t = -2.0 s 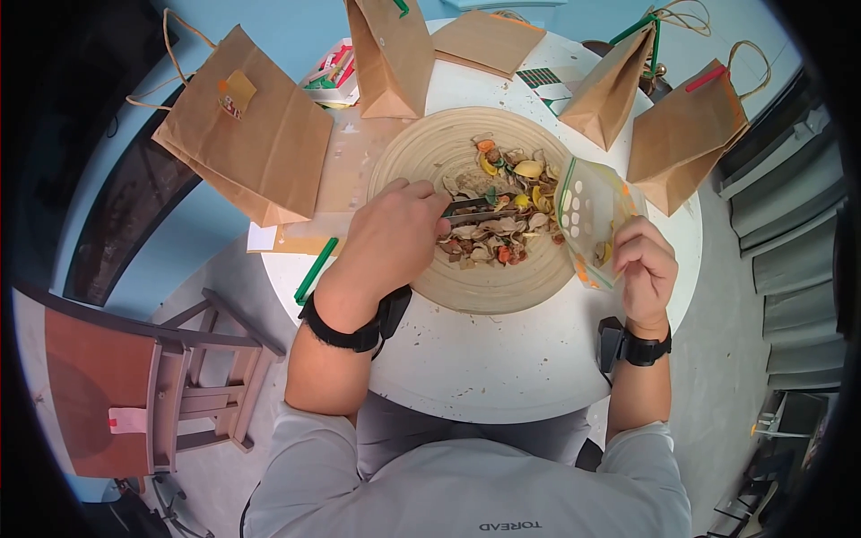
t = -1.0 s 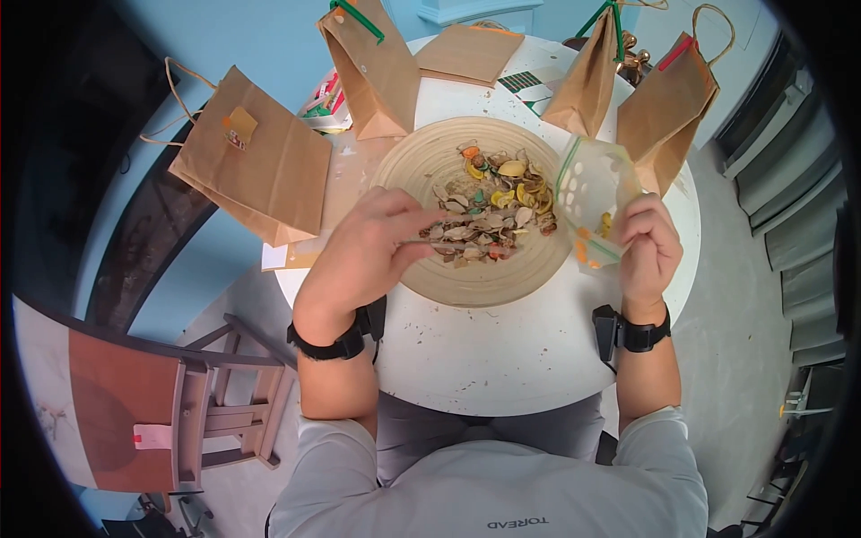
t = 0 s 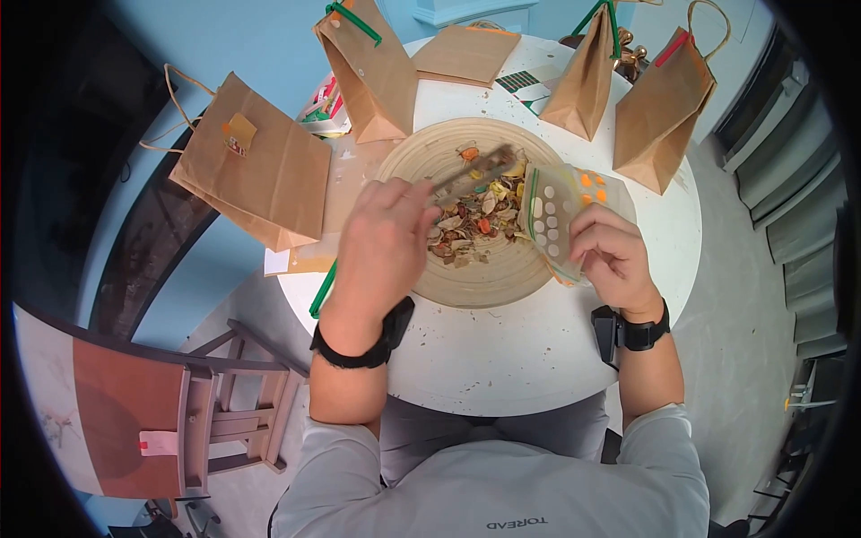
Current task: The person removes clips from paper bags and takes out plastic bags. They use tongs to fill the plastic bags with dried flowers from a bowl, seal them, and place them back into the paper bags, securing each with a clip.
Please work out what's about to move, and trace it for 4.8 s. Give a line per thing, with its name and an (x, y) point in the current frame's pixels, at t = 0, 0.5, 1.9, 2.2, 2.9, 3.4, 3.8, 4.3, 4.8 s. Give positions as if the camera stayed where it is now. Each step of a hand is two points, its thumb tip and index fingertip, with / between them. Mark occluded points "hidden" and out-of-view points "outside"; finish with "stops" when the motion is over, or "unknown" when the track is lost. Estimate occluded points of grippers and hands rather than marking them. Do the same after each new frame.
metal tongs: (467, 175) (481, 210) (504, 212) (450, 148) (483, 185) (463, 174) (487, 187) (457, 221) (454, 204)
clear zip bag with paw print: (572, 219) (581, 209) (586, 209) (596, 197) (593, 197) (588, 204) (598, 193) (594, 192) (570, 208)
left hand: (433, 214)/(433, 189) (445, 241)/(454, 201) (462, 230)/(466, 203) (427, 174)/(420, 164) (454, 194)/(455, 180) (428, 198)/(427, 170) (453, 213)/(462, 175) (435, 231)/(432, 208) (428, 221)/(425, 207)
right hand: (593, 257)/(578, 260) (615, 238)/(603, 239) (603, 243)/(593, 246) (620, 234)/(615, 237) (619, 233)/(614, 236) (606, 237)/(601, 239) (629, 229)/(622, 230) (628, 234)/(620, 237) (603, 243)/(595, 249)

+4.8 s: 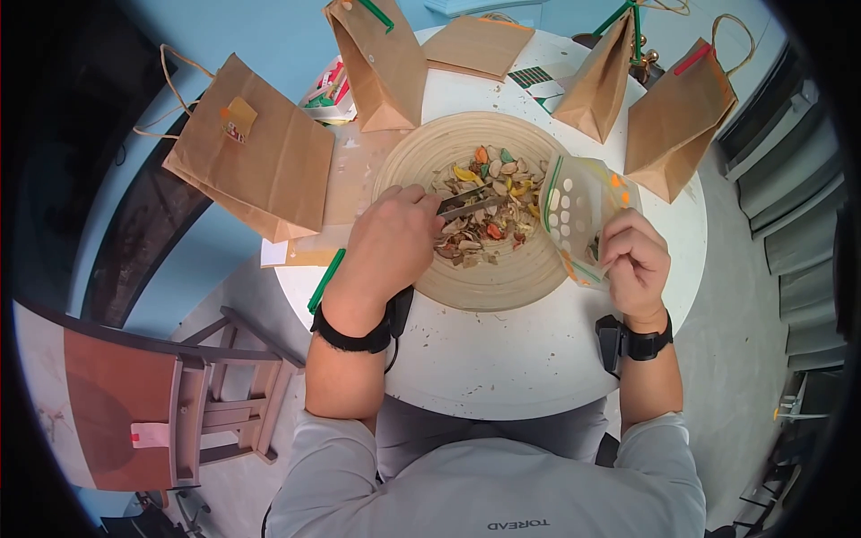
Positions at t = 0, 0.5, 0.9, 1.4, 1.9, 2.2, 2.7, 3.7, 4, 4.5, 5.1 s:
metal tongs: (465, 203) (500, 200) (427, 164) (442, 217) (434, 248) (435, 212) (442, 196) (397, 210) (429, 230) (470, 209) (473, 225)
clear zip bag with paw print: (587, 215) (589, 221) (593, 210) (591, 209) (591, 210) (591, 211) (592, 217) (599, 211) (597, 214) (599, 216) (621, 194)
left hand: (437, 219)/(435, 205) (459, 228)/(464, 202) (398, 203)/(393, 186) (407, 231)/(405, 219) (397, 261)/(409, 226) (401, 235)/(405, 205) (412, 206)/(412, 190) (362, 233)/(356, 217) (403, 259)/(397, 239) (430, 232)/(431, 213) (450, 235)/(464, 205)
right hand: (617, 254)/(609, 259) (611, 257)/(602, 262) (626, 248)/(621, 253) (625, 248)/(620, 253) (627, 248)/(622, 253) (626, 252)/(620, 257) (618, 254)/(612, 257) (630, 252)/(625, 254) (626, 253)/(621, 256) (623, 253)/(617, 255) (649, 239)/(645, 239)

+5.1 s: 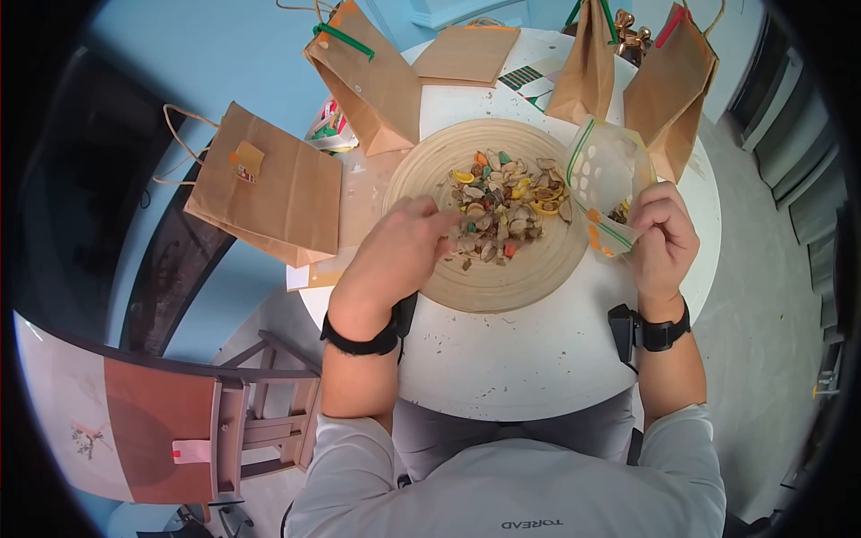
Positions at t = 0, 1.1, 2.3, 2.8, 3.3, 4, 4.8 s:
metal tongs: (468, 234) (508, 236) (457, 210) (427, 217) (450, 213) (482, 184) (462, 200)
clear zip bag with paw print: (608, 183) (616, 183) (583, 202) (582, 203) (579, 205) (587, 209) (590, 207)
left hand: (447, 245)/(457, 216) (472, 251)/(473, 223) (436, 233)/(420, 225) (407, 238)/(397, 221) (419, 226)/(417, 215) (452, 210)/(445, 193) (446, 218)/(442, 200)
right hand: (644, 225)/(638, 226) (651, 227)/(643, 227) (622, 241)/(616, 247) (620, 241)/(614, 247) (616, 241)/(608, 245) (621, 244)/(610, 248) (621, 237)/(616, 241)

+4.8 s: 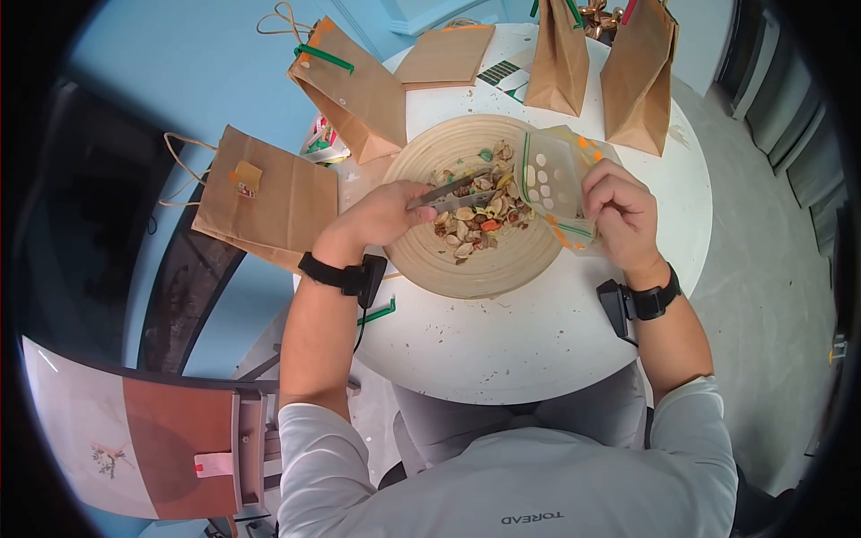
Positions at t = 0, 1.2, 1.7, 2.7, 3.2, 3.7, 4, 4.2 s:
metal tongs: (449, 195) (495, 199) (456, 249) (456, 190) (494, 182) (502, 197) (494, 170) (487, 177)
clear zip bag with paw print: (565, 186) (570, 183) (585, 169) (578, 176) (584, 166) (603, 154) (601, 153) (595, 159)
left hand: (435, 213)/(430, 197) (468, 207)/(469, 176) (466, 268)/(451, 238) (443, 207)/(423, 210) (486, 197)/(467, 169) (501, 207)/(485, 188) (475, 185)/(455, 179) (466, 194)/(445, 188)
right hand: (600, 211)/(595, 215) (600, 209)/(593, 211) (623, 193)/(617, 194) (604, 200)/(599, 203) (620, 191)/(614, 193) (637, 185)/(633, 186) (634, 188)/(630, 189) (628, 189)/(624, 190)

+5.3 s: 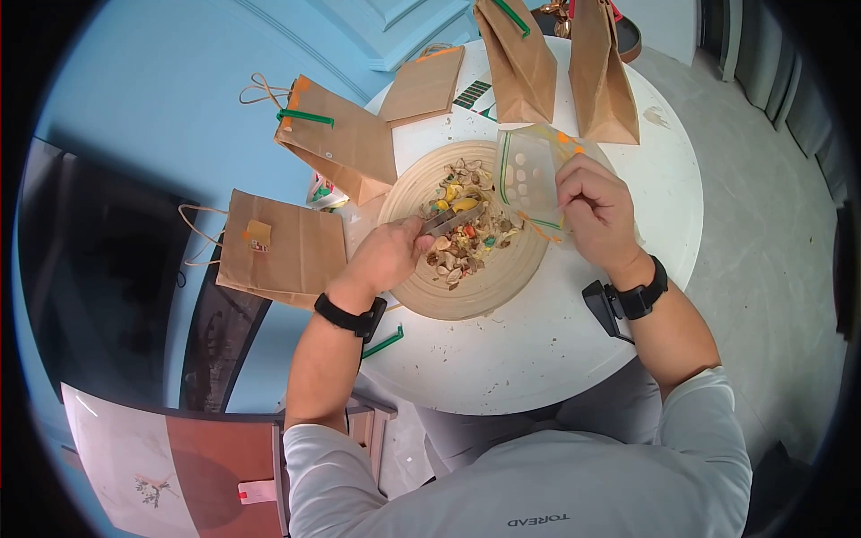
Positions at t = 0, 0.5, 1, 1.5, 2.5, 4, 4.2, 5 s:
metal tongs: (451, 221) (493, 198) (418, 186) (452, 213) (445, 221) (433, 227) (442, 231) (435, 214)
left hand: (430, 237)/(416, 238) (460, 224)/(448, 206) (405, 202)/(397, 206) (435, 230)/(424, 228) (431, 238)/(419, 242) (421, 251)/(406, 252) (427, 249)/(411, 253) (419, 239)/(404, 245)

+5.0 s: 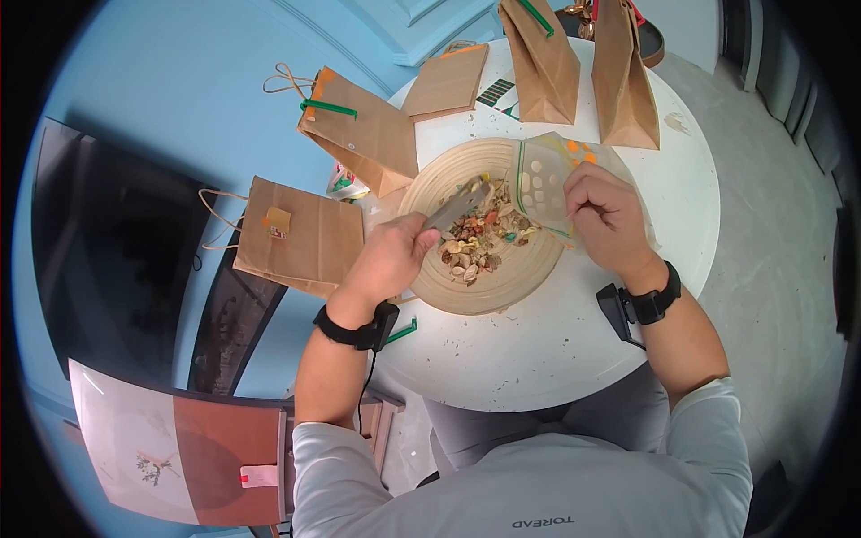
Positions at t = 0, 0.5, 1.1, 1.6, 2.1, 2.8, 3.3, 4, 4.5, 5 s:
metal tongs: (455, 208) (449, 242) (436, 227) (445, 235) (508, 201) (444, 261) (443, 237) (431, 272) (440, 242) (405, 225)
left hand: (438, 233)/(423, 238) (431, 269)/(421, 240) (420, 252)/(405, 245) (430, 254)/(416, 256) (482, 228)/(467, 216) (434, 286)/(417, 288) (434, 262)/(424, 264) (417, 306)/(403, 290) (425, 276)/(413, 265) (399, 248)/(386, 256)

